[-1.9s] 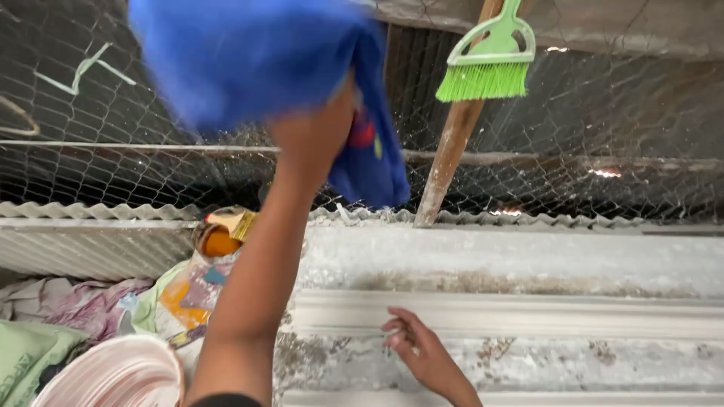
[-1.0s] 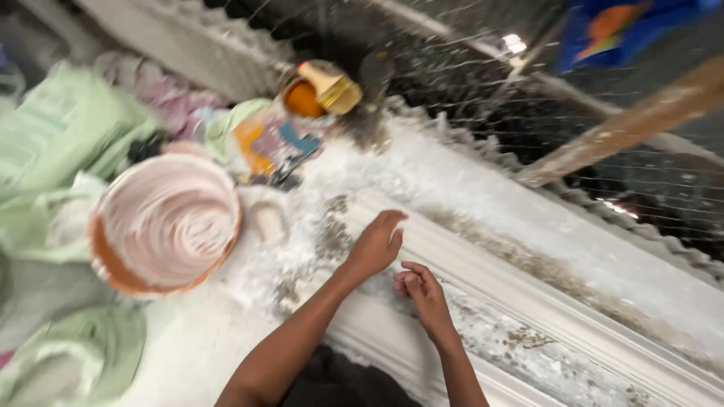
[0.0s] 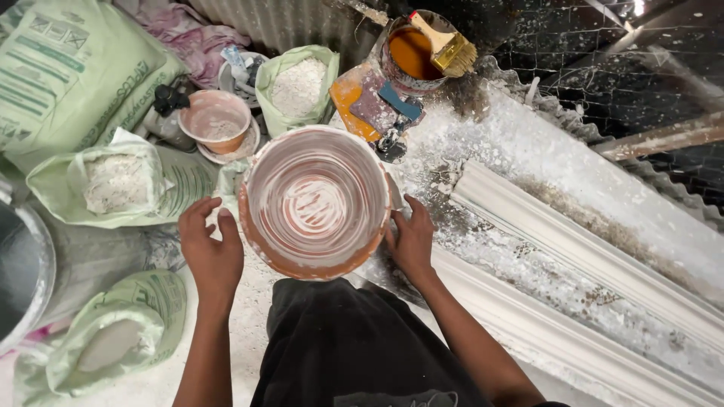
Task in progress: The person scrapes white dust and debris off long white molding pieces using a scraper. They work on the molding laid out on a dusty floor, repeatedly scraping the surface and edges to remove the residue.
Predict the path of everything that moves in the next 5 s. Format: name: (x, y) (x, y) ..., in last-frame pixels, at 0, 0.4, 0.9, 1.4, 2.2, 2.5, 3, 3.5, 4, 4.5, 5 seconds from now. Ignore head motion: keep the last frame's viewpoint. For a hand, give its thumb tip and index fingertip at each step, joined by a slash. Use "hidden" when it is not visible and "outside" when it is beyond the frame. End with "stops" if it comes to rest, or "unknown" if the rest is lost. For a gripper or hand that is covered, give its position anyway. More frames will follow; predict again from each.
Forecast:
large orange plaster-coated bucket: (317, 203) (305, 203) (302, 205) (305, 204) (293, 191) (226, 52) (300, 54) (288, 74) stops
small gray-white scraping card: (393, 190) (396, 187) (369, 205) (308, 193) (290, 202) (241, 82) (305, 82) (296, 90) stops
left hand: (226, 212)/(222, 201) (220, 206)/(228, 206) (224, 220)/(230, 214) (218, 218)/(222, 214) (194, 191)/(191, 186) (162, 88)/(155, 84) (275, 64)/(269, 69) (257, 92)/(270, 105) (303, 205)/(292, 174) (355, 262)/(354, 247) (344, 162)/(340, 141)
right hand: (385, 224)/(391, 217) (393, 207)/(397, 207) (364, 211)/(372, 212) (290, 211)/(296, 205) (356, 189)/(353, 176) (354, 193)/(355, 180) (370, 241)/(371, 234) (351, 222)/(350, 220) (307, 199)/(282, 209) (374, 296)/(358, 256) (408, 268)/(405, 250)

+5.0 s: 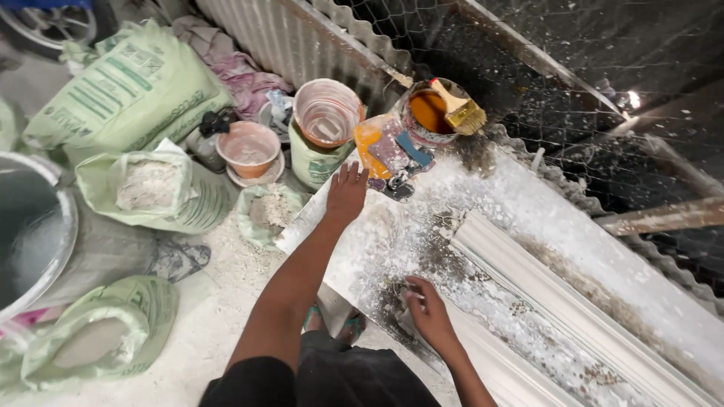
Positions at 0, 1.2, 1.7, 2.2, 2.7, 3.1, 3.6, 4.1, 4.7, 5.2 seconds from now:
metal scraper with purple handle: (390, 188) (303, 213) (323, 229) (304, 204) (301, 208) (305, 208) (328, 231) (339, 246) (365, 279) (446, 333)
left hand: (362, 189)/(362, 170) (284, 228)/(281, 210) (305, 246)/(298, 228) (293, 224)/(282, 197) (300, 226)/(296, 208) (296, 224)/(289, 213) (321, 249)/(308, 225) (312, 273)/(331, 275) (365, 290)/(374, 297) (457, 341)/(445, 333)
right hand: (408, 294)/(407, 277) (289, 220)/(299, 239) (307, 240)/(318, 255) (301, 218)/(289, 206) (305, 231)/(292, 213) (310, 235)/(302, 214) (333, 253)/(327, 230) (337, 270)/(329, 283) (377, 316)/(368, 309) (480, 369)/(474, 336)

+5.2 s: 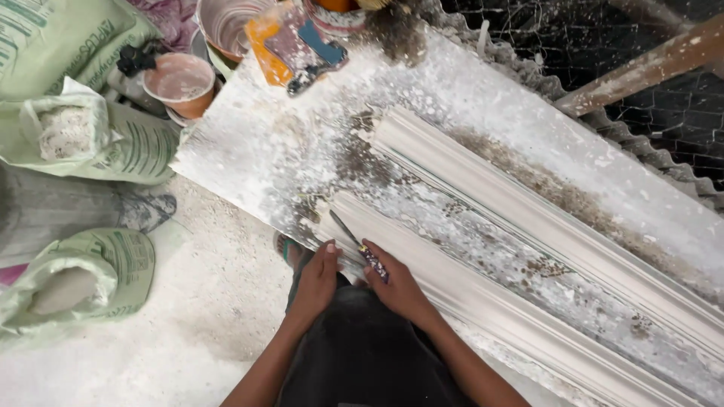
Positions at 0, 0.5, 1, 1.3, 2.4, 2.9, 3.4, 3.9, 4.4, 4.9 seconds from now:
metal scraper with purple handle: (359, 245) (392, 213) (386, 204) (390, 210) (369, 187) (362, 165) (357, 168) (382, 178) (407, 193) (410, 186)
left hand: (332, 244)/(338, 242) (372, 223)/(371, 206) (364, 208)/(365, 201) (367, 210)/(370, 205) (358, 189)/(343, 172) (362, 182)/(368, 187) (330, 156)/(345, 153) (364, 160)/(374, 162) (390, 178)/(400, 180) (397, 173)/(406, 175)
right hand: (368, 271)/(363, 239) (410, 233)/(401, 214) (398, 219)/(389, 204) (402, 222)/(393, 207) (386, 203)/(384, 192) (398, 230)/(385, 226) (422, 253)/(420, 250) (413, 265)/(412, 267) (412, 263)/(422, 264) (432, 251)/(460, 251)

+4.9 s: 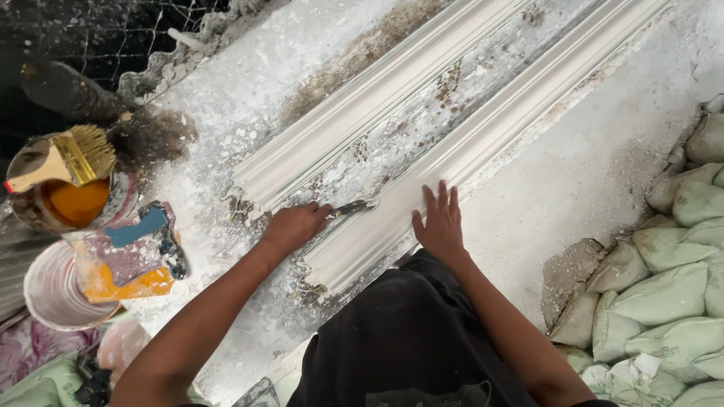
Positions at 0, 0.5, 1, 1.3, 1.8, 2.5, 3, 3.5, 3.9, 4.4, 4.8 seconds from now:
metal scraper with purple handle: (342, 210) (452, 121) (539, 22) outside outside outside outside outside outside outside outside
left hand: (324, 221)/(328, 209) (435, 130)/(433, 125) (529, 32)/(522, 28) outside outside outside outside outside outside outside outside
right hand: (415, 214)/(424, 187) (458, 191)/(460, 162) (587, 94)/(587, 70) (629, 32)/(628, 13) outside outside outside outside outside outside outside

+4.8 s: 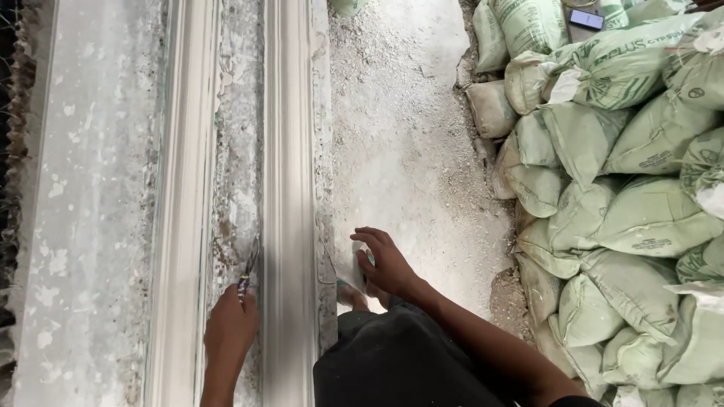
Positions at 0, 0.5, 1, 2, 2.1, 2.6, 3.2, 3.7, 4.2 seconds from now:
metal scraper with purple handle: (248, 271) (274, 274) (285, 270) (300, 245) (305, 229) (311, 215) (324, 210) (334, 226) (305, 279)
left hand: (249, 294)/(245, 295) (274, 295)/(264, 288) (289, 292)/(278, 280) (293, 269)/(282, 258) (295, 261)/(286, 250) (303, 245)/(296, 230) (315, 236)/(309, 226) (321, 259)/(318, 241) (291, 305)/(288, 287)
right hand: (360, 257)/(353, 239) (356, 259)/(348, 244) (357, 263)/(348, 247) (353, 261)/(343, 246) (352, 259)/(342, 245) (358, 247)/(347, 233) (359, 238)/(349, 224) (378, 216)/(367, 201) (384, 210)/(374, 194)

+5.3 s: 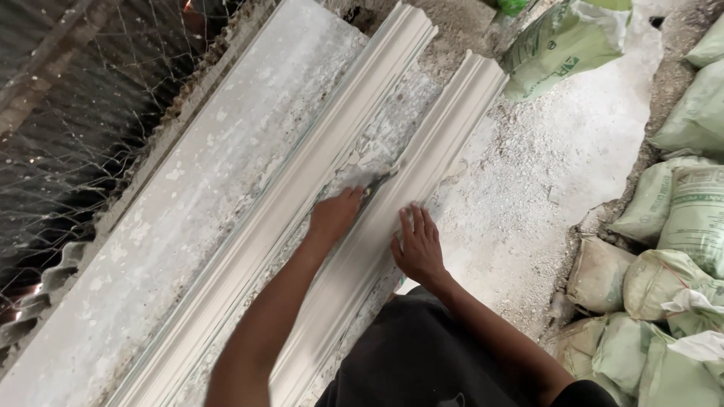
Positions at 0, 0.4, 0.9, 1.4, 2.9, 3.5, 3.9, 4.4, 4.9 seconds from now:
metal scraper with purple handle: (374, 185) (372, 187) (364, 212) (432, 152) (452, 158) (463, 136) (439, 142) (419, 157) (421, 162)
left hand: (356, 204)/(359, 189) (358, 207)/(355, 192) (347, 232)/(345, 215) (412, 173)/(411, 161) (433, 172)/(434, 161) (446, 150)/(443, 144) (431, 146)/(427, 144) (416, 163)/(410, 158) (412, 176)/(411, 171)
right hand: (395, 240)/(403, 211) (401, 239)/(401, 209) (418, 221)/(418, 193) (460, 206)/(461, 180) (481, 210)/(480, 184) (481, 206)/(484, 179) (481, 207)/(481, 178) (480, 205)/(475, 176) (479, 204)/(468, 178)

